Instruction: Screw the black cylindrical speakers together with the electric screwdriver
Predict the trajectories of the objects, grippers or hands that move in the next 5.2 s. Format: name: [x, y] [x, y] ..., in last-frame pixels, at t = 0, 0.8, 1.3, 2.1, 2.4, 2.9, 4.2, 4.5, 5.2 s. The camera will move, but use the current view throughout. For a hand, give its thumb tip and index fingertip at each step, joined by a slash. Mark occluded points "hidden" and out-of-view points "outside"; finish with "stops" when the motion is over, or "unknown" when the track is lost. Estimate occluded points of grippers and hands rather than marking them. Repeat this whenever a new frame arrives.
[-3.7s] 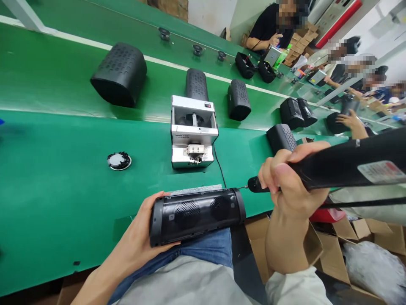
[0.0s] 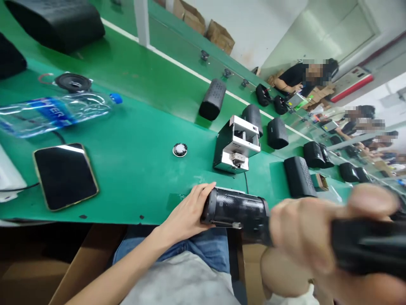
black electric screwdriver: [343, 241] [343, 130] [334, 165] [317, 241] [304, 229] hidden outside outside [378, 247]
left hand: [210, 222]/[217, 182] [210, 220]/[216, 182] [212, 221]/[216, 181] [212, 220]/[217, 183] [208, 217]/[217, 183] [210, 218]/[216, 183] [212, 218]/[212, 180] [209, 215]/[212, 182] [200, 216]/[210, 182]
right hand: [266, 220]/[305, 195] [304, 120]/[314, 126] unknown

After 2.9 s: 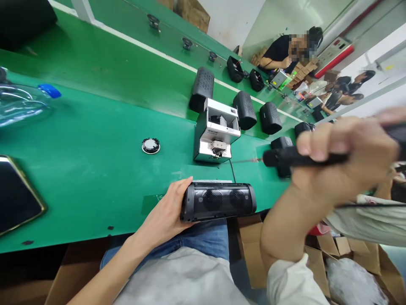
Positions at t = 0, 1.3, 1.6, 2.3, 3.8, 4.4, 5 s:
black electric screwdriver: hidden outside outside [357, 226] outside outside outside
black cylindrical speaker: [219, 202] [217, 201] [213, 204] [214, 201] [214, 198] [211, 196] [211, 196]
left hand: [194, 215]/[193, 178] [196, 214]/[190, 175] [193, 212]/[189, 177] [184, 214]/[189, 178] [195, 210]/[187, 173] [196, 209]/[183, 169] [195, 209]/[183, 169]

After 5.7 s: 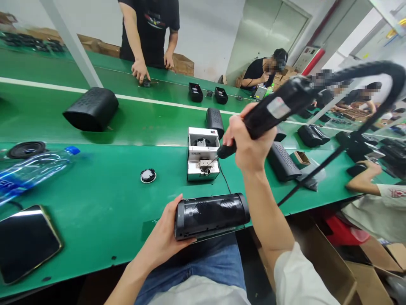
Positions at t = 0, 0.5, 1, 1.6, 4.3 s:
black electric screwdriver: [263, 116] [239, 107] [366, 185] [387, 230] [263, 195]
black cylindrical speaker: [211, 215] [210, 216] [211, 216] [211, 216] [161, 111]
left hand: [189, 233]/[181, 195] [190, 233]/[182, 196] [192, 230]/[181, 194] [192, 229]/[179, 193] [159, 120]/[138, 113]
right hand: [233, 114]/[243, 119] [211, 113]/[219, 115] [315, 167]/[347, 162] [338, 208]/[377, 209] [260, 192]/[256, 192]

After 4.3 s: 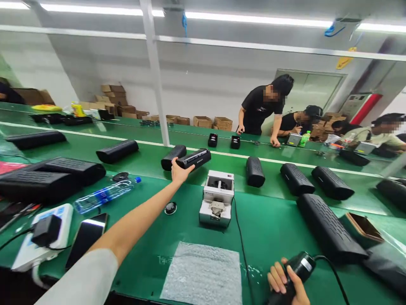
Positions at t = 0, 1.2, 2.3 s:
black electric screwdriver: [293, 276] [289, 293] [236, 283]
black cylindrical speaker: [193, 159] [220, 166] [220, 166]
left hand: [192, 165]/[180, 160] [216, 256]/[218, 249] [177, 209]/[174, 201]
right hand: [287, 267]/[283, 267] [288, 268]/[286, 268] [228, 295]/[225, 277]

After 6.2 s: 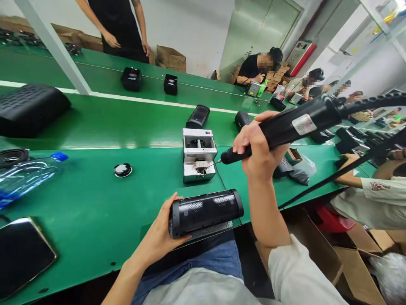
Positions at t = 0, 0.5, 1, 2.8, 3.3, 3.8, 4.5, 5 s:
black electric screwdriver: [282, 130] [237, 112] [223, 131] hidden [258, 121] [237, 118] [220, 133] [218, 139]
black cylindrical speaker: [206, 213] [204, 213] [204, 212] hidden [206, 212] [206, 210] [197, 216] [235, 194]
right hand: [250, 122]/[257, 120] [211, 114]/[216, 115] [202, 127]/[209, 121] unknown

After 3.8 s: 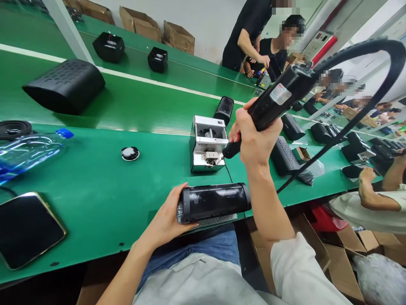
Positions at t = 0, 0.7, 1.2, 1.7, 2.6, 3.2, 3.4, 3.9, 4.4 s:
black electric screwdriver: [270, 106] [252, 121] [247, 128] [243, 134] [280, 105] [332, 122] [323, 127] [272, 141] [276, 143]
black cylindrical speaker: [214, 202] [204, 207] [236, 188] [228, 193] [213, 203] [210, 204] [210, 204] [209, 202] [208, 201]
left hand: [195, 219]/[188, 185] [194, 217]/[190, 185] [225, 175]/[220, 140] unknown
right hand: [235, 105]/[244, 112] [210, 121]/[224, 122] unknown

